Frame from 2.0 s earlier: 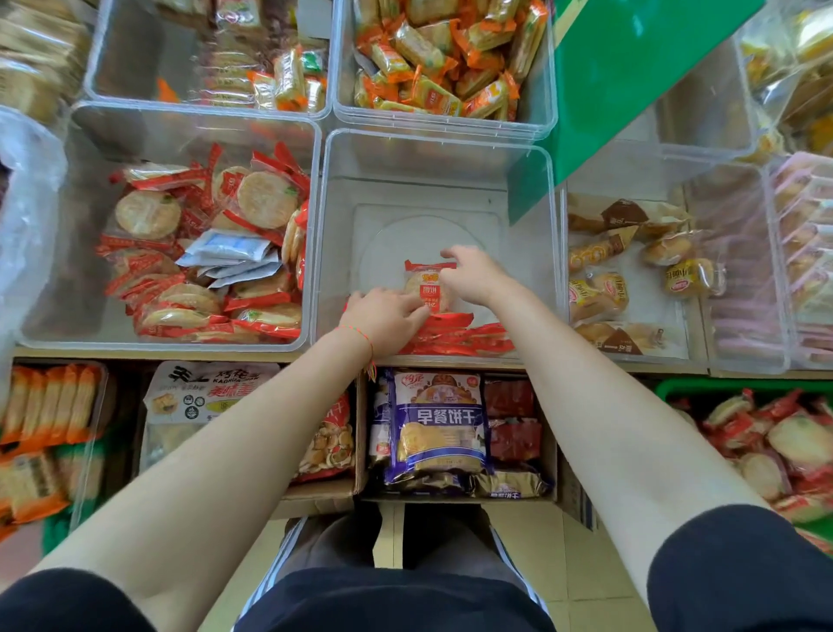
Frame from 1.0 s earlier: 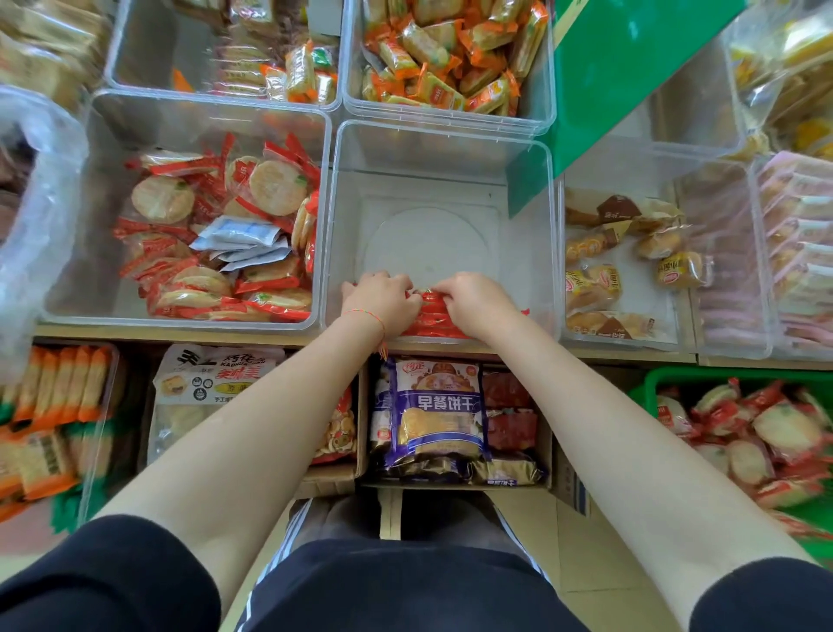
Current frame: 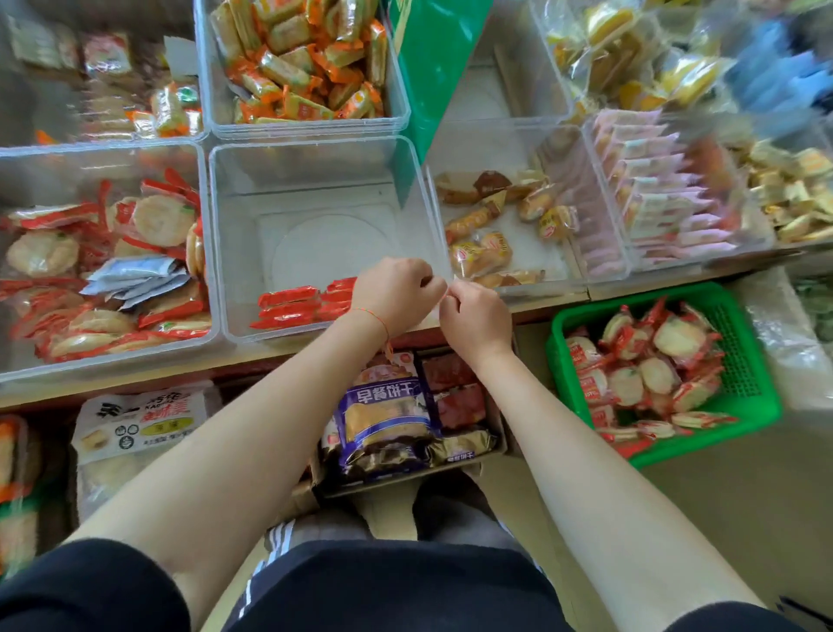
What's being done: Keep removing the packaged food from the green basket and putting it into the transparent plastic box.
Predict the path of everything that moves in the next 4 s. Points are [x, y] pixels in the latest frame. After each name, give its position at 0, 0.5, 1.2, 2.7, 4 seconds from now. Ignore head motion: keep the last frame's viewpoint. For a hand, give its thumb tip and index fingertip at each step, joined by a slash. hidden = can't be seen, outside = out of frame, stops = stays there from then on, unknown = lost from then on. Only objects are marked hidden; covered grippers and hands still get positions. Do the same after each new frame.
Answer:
red-edged round cracker packet: hidden hidden [690, 339] [603, 359] [380, 260]
red-edged round cracker packet: hidden hidden [663, 339] [574, 365] [291, 253]
left hand: [433, 275]/[411, 297] [629, 364]/[610, 366] [673, 353]/[661, 352] [580, 355]/[585, 349] [284, 269]/[270, 270]
right hand: [456, 298]/[453, 313] [655, 368]/[648, 361] [699, 347]/[707, 344] [608, 359]/[615, 337] [416, 238]/[394, 239]

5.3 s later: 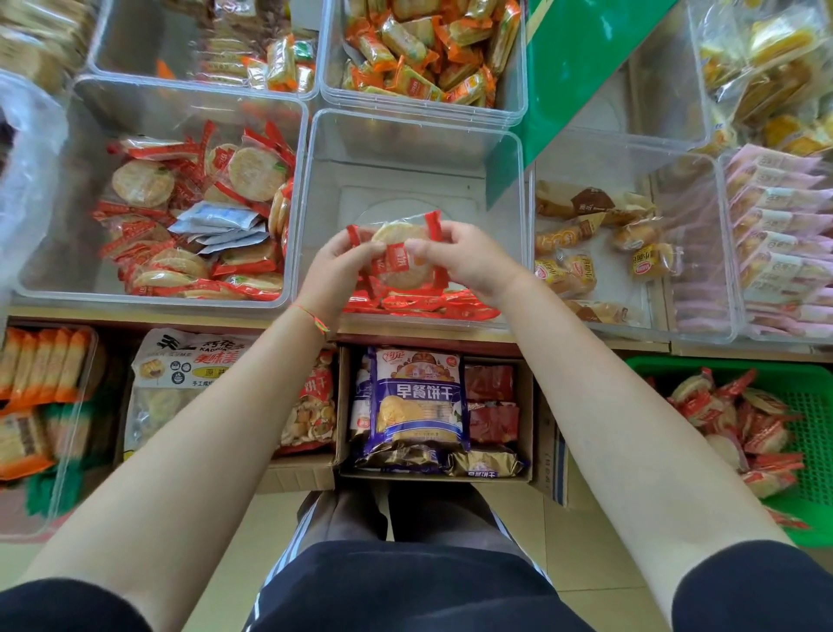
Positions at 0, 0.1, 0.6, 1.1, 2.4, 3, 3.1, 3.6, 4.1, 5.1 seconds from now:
red-edged round cracker packet: [398, 254] [414, 236] [415, 265] [410, 251] [427, 277] [419, 282] stops
left hand: [382, 248]/[387, 237] [388, 250]/[394, 239] [374, 256]/[371, 250] [388, 248]/[378, 245] [425, 258]/[419, 266] [418, 264]/[412, 274] [418, 265]/[410, 278] [398, 264]/[372, 277] [406, 255]/[386, 264] [739, 438]/[717, 437]
right hand: [406, 244]/[408, 241] [420, 239]/[426, 226] [456, 276]/[450, 279] [429, 269]/[418, 225] [434, 255]/[454, 273] [445, 259]/[452, 280] [445, 259]/[450, 276] [406, 265]/[412, 276] [442, 243]/[443, 252] [731, 450]/[733, 434]

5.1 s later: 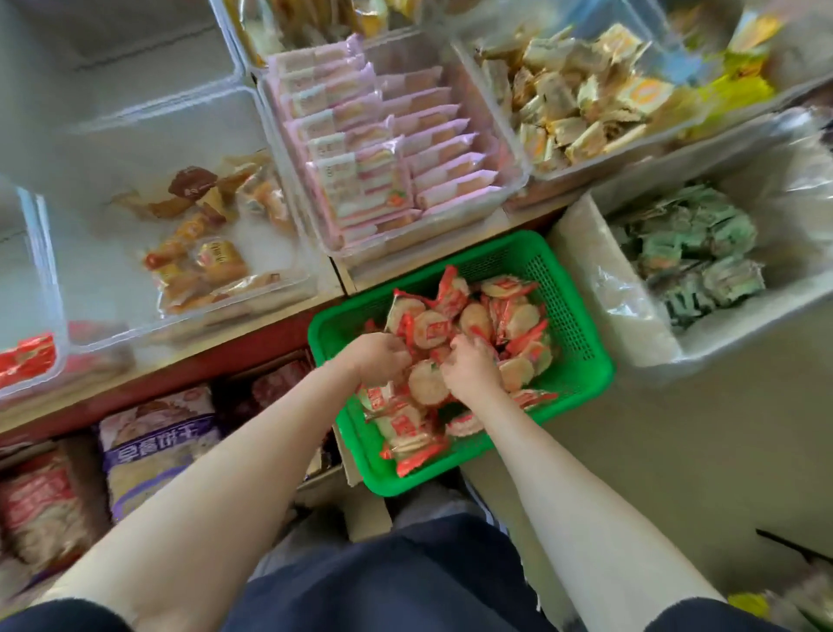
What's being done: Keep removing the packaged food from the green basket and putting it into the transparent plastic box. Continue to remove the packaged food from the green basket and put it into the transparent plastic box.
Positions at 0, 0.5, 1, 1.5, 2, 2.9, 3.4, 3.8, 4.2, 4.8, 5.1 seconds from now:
red-edged round cracker packet: [428, 382] [428, 382] [392, 370] [355, 383] [184, 438] outside outside outside outside outside outside
red-edged round cracker packet: hidden [472, 370] [437, 378] [412, 373] [180, 466] outside outside outside outside outside outside
left hand: [407, 353]/[406, 358] [405, 370]/[405, 378] [394, 369]/[388, 369] [344, 380]/[350, 367] [139, 465]/[170, 450] outside outside outside outside outside outside
right hand: [444, 360]/[458, 339] [473, 369]/[481, 338] [445, 356]/[449, 343] [405, 365]/[415, 352] [183, 438]/[182, 438] outside outside outside outside outside outside

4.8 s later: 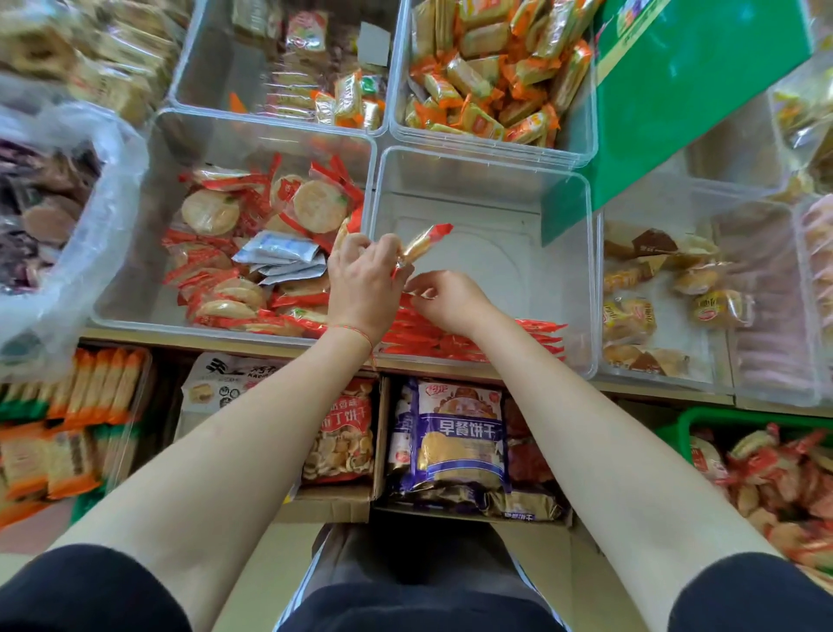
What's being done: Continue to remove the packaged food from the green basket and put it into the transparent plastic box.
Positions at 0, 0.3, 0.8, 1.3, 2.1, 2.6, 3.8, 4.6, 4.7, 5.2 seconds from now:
red-edged round cracker packet: [422, 244] [425, 249] [447, 239] [409, 289] [415, 285] stops
red-edged round cracker packet: hidden hidden hidden hidden hidden [751, 475] [767, 483] [758, 499] [720, 489] [511, 395]
red-edged round cracker packet: hidden hidden hidden hidden hidden hidden [745, 464] [738, 512] [701, 509] [516, 416]
left hand: [407, 267]/[393, 260] [410, 271]/[397, 263] [401, 280]/[393, 260] [403, 282]/[392, 269] [614, 342]/[601, 341] [772, 505]/[750, 502] [779, 491]/[768, 487] [813, 531]/[752, 491] [769, 527]/[725, 485] [544, 432]/[529, 380]
right hand: [416, 297]/[403, 290] [452, 267]/[465, 208] [466, 241]/[471, 230] [407, 290]/[398, 284] [638, 375]/[617, 372] [795, 494]/[798, 457] [775, 479]/[770, 464] [805, 508]/[800, 492] [766, 499]/[763, 486] [549, 407]/[555, 405]

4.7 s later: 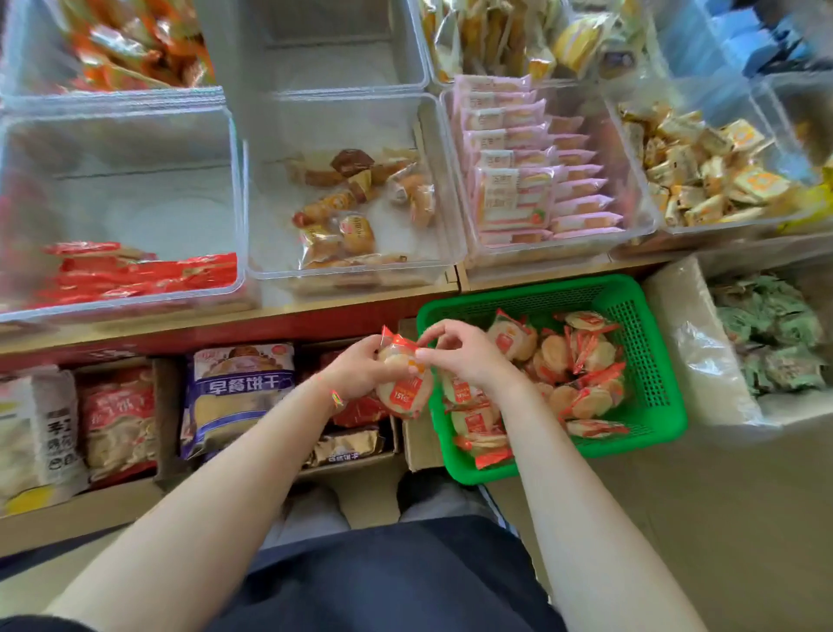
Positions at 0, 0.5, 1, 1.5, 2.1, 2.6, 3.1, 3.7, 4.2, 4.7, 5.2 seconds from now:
red-edged round cracker packet: [394, 358] [129, 319] [33, 233] [33, 230] [50, 219] [143, 245] [129, 255] [147, 242] [147, 242] hidden hidden
red-edged round cracker packet: [405, 384] [169, 342] [153, 195] [154, 260] [153, 260] [153, 260] [153, 260] [153, 260] [153, 260] hidden hidden
red-edged round cracker packet: hidden hidden hidden hidden hidden hidden hidden hidden hidden [467, 353] [486, 351]
left hand: [420, 376]/[407, 354] [137, 341]/[147, 301] [15, 237]/[16, 239] [17, 238]/[20, 249] [24, 244]/[18, 232] [105, 265]/[107, 238] [105, 261]/[102, 252] [90, 236]/[97, 225] [357, 303]/[364, 309] [464, 360]/[458, 364] [490, 344]/[480, 344]
right hand: [416, 352]/[421, 343] [133, 315]/[161, 315] [135, 185]/[132, 180] [147, 254]/[137, 253] [51, 223]/[47, 215] [145, 247]/[149, 234] [100, 236]/[144, 260] [113, 189]/[142, 224] [401, 306]/[395, 329] [466, 375]/[473, 381] [515, 349]/[500, 353]

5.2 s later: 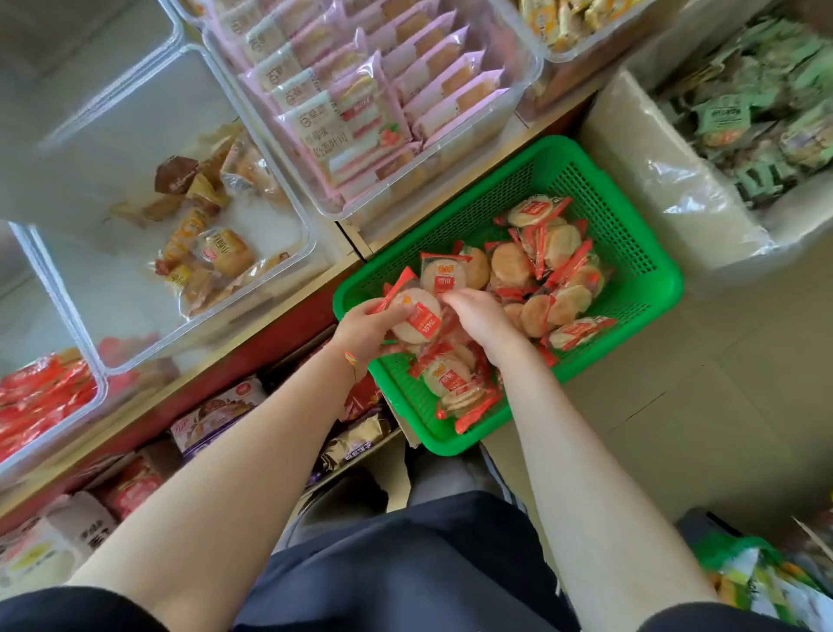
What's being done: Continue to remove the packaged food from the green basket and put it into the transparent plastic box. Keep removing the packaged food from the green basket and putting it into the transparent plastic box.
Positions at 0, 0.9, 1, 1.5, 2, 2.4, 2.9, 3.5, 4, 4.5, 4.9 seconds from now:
red-edged round cracker packet: [415, 314] [363, 355] [368, 354] [376, 351] [363, 364] [343, 368] [186, 417] outside outside outside outside
red-edged round cracker packet: hidden [412, 339] [419, 338] [438, 364] [377, 367] [354, 395] [174, 433] outside outside [34, 380] outside
left hand: [413, 307]/[408, 308] [354, 352]/[353, 350] [359, 351]/[358, 350] [373, 360]/[378, 340] [347, 343]/[369, 354] [358, 369]/[350, 334] [133, 387]/[201, 385] outside outside outside outside
right hand: [447, 297]/[437, 305] [426, 348]/[425, 350] [435, 341]/[434, 344] [457, 315]/[457, 309] [397, 391]/[387, 389] [371, 384]/[372, 328] [173, 404]/[221, 366] outside [36, 351]/[16, 353] [63, 357]/[72, 361] outside

